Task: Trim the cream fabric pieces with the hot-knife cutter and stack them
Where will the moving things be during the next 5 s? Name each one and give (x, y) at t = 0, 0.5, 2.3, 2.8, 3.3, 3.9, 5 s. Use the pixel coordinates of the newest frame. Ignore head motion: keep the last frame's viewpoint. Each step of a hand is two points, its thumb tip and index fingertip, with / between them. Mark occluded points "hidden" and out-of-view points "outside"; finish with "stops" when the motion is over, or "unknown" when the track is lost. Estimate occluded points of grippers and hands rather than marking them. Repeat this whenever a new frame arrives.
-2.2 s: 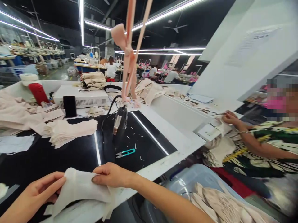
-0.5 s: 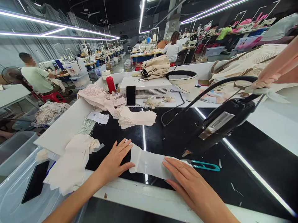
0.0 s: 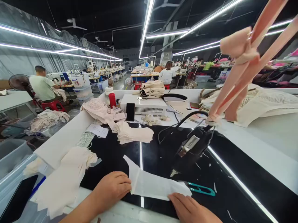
cream fabric piece: (153, 185) (130, 166) hidden hidden hidden hidden hidden
cream fabric piece: hidden hidden (71, 175) (71, 177) (105, 180) (133, 184) (144, 186)
left hand: (129, 186)/(133, 190) (118, 146)/(115, 151) (76, 151)/(76, 154) (77, 153)/(77, 157) (103, 155)/(100, 163) (132, 170)/(130, 178) (141, 168)/(144, 169)

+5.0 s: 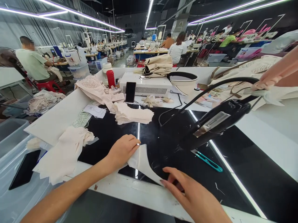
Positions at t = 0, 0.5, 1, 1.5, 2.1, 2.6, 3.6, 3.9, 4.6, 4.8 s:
cream fabric piece: (140, 161) (142, 156) (146, 171) (146, 171) (147, 171) (146, 171) (146, 172) (146, 171) (134, 160) (133, 157)
black hot-knife cutter: (215, 125) (211, 126) (174, 118) (171, 117) (175, 115) (176, 115) (173, 116) (173, 114) (183, 120) (187, 128)
left hand: (139, 146)/(141, 147) (147, 165)/(148, 167) (150, 163)/(151, 159) (150, 162)/(150, 157) (149, 163)/(149, 157) (148, 162)/(149, 157) (147, 162)/(148, 156) (148, 162)/(149, 156) (135, 154)/(137, 148) (130, 154)/(134, 149)
right hand: (163, 177)/(162, 172) (185, 135)/(194, 125) (161, 124)/(172, 116) (160, 126)/(169, 117) (158, 126)/(167, 118) (157, 126)/(167, 118) (157, 125)/(165, 119) (156, 124)/(164, 119) (167, 131)/(174, 121) (171, 142)/(177, 128)

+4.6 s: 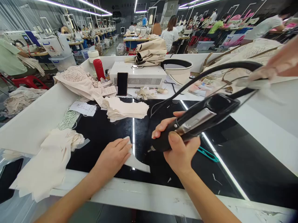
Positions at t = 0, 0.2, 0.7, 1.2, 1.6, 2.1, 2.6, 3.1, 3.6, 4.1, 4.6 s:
cream fabric piece: (131, 159) (129, 158) (117, 150) stops
black hot-knife cutter: (196, 122) (203, 134) (196, 140) (196, 140) (196, 140) (194, 138) (195, 139) (196, 139) (199, 147) (201, 149) (202, 147)
left hand: (131, 153)/(133, 146) (126, 155)/(130, 148) (144, 178)/(144, 169) (142, 176)/(143, 165) (142, 176)/(143, 165) (141, 173)/(143, 165) (141, 173)/(143, 165) (141, 174)/(143, 165) (139, 173)/(142, 164) (136, 174)/(138, 166) (136, 172)/(138, 164)
right hand: (167, 130)/(174, 116) (173, 143)/(178, 125) (169, 150)/(174, 131) (169, 152)/(174, 132) (168, 152)/(174, 132) (168, 150)/(174, 131) (168, 151)/(173, 132) (168, 150)/(174, 134) (169, 157)/(174, 138) (171, 161)/(175, 138) (172, 157)/(176, 136)

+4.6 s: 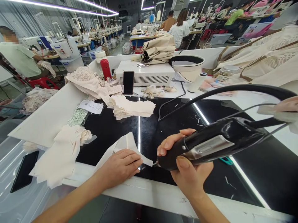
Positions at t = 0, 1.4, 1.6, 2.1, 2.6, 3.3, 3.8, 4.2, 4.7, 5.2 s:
cream fabric piece: (123, 145) (123, 145) (124, 144) (124, 144) (124, 144) (131, 149) (132, 166) (129, 164) stops
black hot-knife cutter: (210, 144) (196, 133) (196, 138) (189, 136) (200, 141) (197, 128) (194, 126) (179, 125) (180, 123) (176, 123)
left hand: (141, 169)/(143, 162) (141, 169)/(143, 161) (140, 168)/(143, 160) (140, 168)/(143, 160) (140, 167)/(143, 161) (125, 156)/(131, 154) (140, 158)/(144, 152) (138, 164)/(145, 151) (136, 163)/(141, 149) (136, 163)/(147, 148)
right hand: (177, 153)/(183, 133) (167, 141)/(175, 127) (167, 148)/(174, 130) (159, 145)/(168, 130) (169, 151)/(177, 133) (170, 133)/(181, 121) (168, 133)/(175, 127) (158, 133)/(166, 129) (159, 129)/(166, 127) (156, 130)/(164, 126)

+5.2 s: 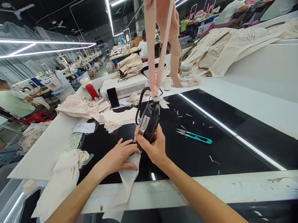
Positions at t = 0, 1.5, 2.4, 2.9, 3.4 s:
black hot-knife cutter: (149, 122) (154, 125) (153, 124) (155, 126) (157, 126)
right hand: (135, 133)/(142, 128) (134, 139)/(139, 133) (133, 136)/(138, 130) (133, 142)/(137, 132) (133, 142)/(137, 129)

